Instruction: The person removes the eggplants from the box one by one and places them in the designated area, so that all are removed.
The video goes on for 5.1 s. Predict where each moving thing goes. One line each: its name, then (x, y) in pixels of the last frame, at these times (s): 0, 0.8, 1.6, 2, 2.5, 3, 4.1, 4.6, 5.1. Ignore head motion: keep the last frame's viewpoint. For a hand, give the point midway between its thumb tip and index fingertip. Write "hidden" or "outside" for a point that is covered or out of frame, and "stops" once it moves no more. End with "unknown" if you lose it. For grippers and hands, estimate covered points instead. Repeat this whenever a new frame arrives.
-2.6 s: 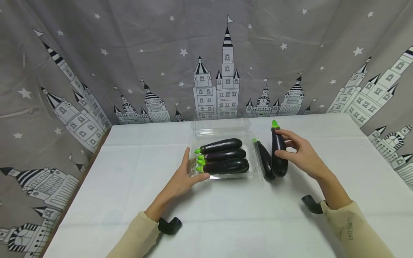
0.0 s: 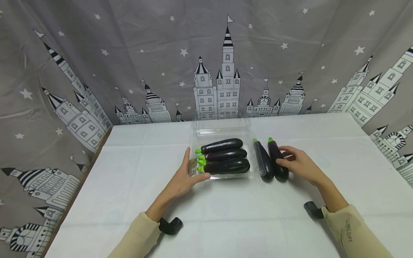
right hand: (268, 155) (273, 153) (276, 149) (271, 148) (255, 152) (236, 158) (211, 159) (213, 161) (215, 163)

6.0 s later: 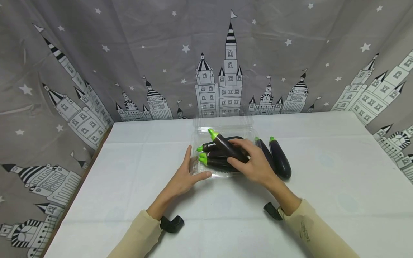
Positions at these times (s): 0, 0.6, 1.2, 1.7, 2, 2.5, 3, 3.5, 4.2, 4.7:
dark purple eggplant with green stem: (228, 147) (237, 152) (244, 152) (246, 153) (248, 154) (256, 154) (278, 155) (300, 155) (297, 158) (295, 160)
right hand: (221, 150) (225, 147) (231, 144) (236, 146) (238, 148) (247, 148) (268, 148) (287, 147) (284, 151) (283, 153)

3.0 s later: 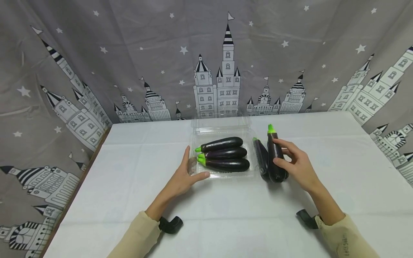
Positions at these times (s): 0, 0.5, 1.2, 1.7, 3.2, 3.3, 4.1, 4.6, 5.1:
dark purple eggplant with green stem: (275, 155) (296, 155) (294, 158) stops
right hand: (266, 148) (285, 147) (282, 151) (280, 153) (283, 157) (283, 156) (286, 152) (283, 149) (264, 153)

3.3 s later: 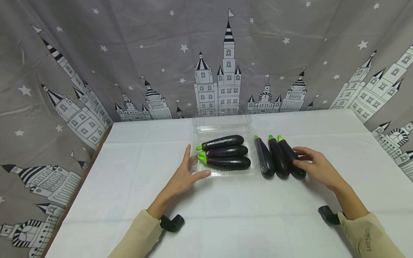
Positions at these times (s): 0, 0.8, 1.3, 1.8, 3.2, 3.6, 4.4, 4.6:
right hand: (284, 155) (287, 151) (284, 147) (265, 152) (217, 157) (214, 163) stops

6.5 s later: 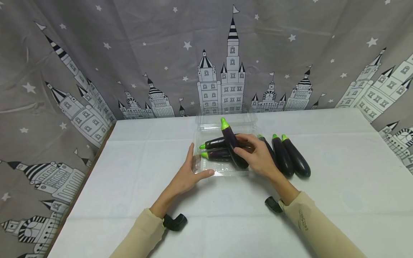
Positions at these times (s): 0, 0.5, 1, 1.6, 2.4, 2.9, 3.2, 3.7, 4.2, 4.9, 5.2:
dark purple eggplant with green stem: (234, 145) (236, 144) (237, 142) (251, 140) (286, 142) (310, 149) (316, 154) (315, 159) (313, 162) stops
right hand: (227, 143) (229, 141) (231, 138) (244, 135) (279, 134) (302, 140) (307, 144) (304, 150) stops

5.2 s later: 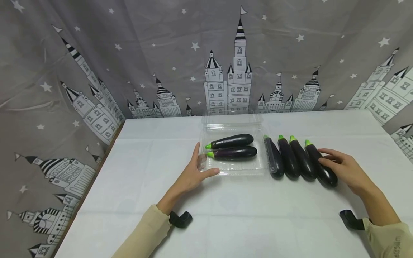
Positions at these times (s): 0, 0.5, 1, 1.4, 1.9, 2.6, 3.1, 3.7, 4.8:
right hand: (310, 154) (310, 155) (313, 153) (320, 150) (317, 145) (263, 147) (234, 151) (224, 146) (222, 147)

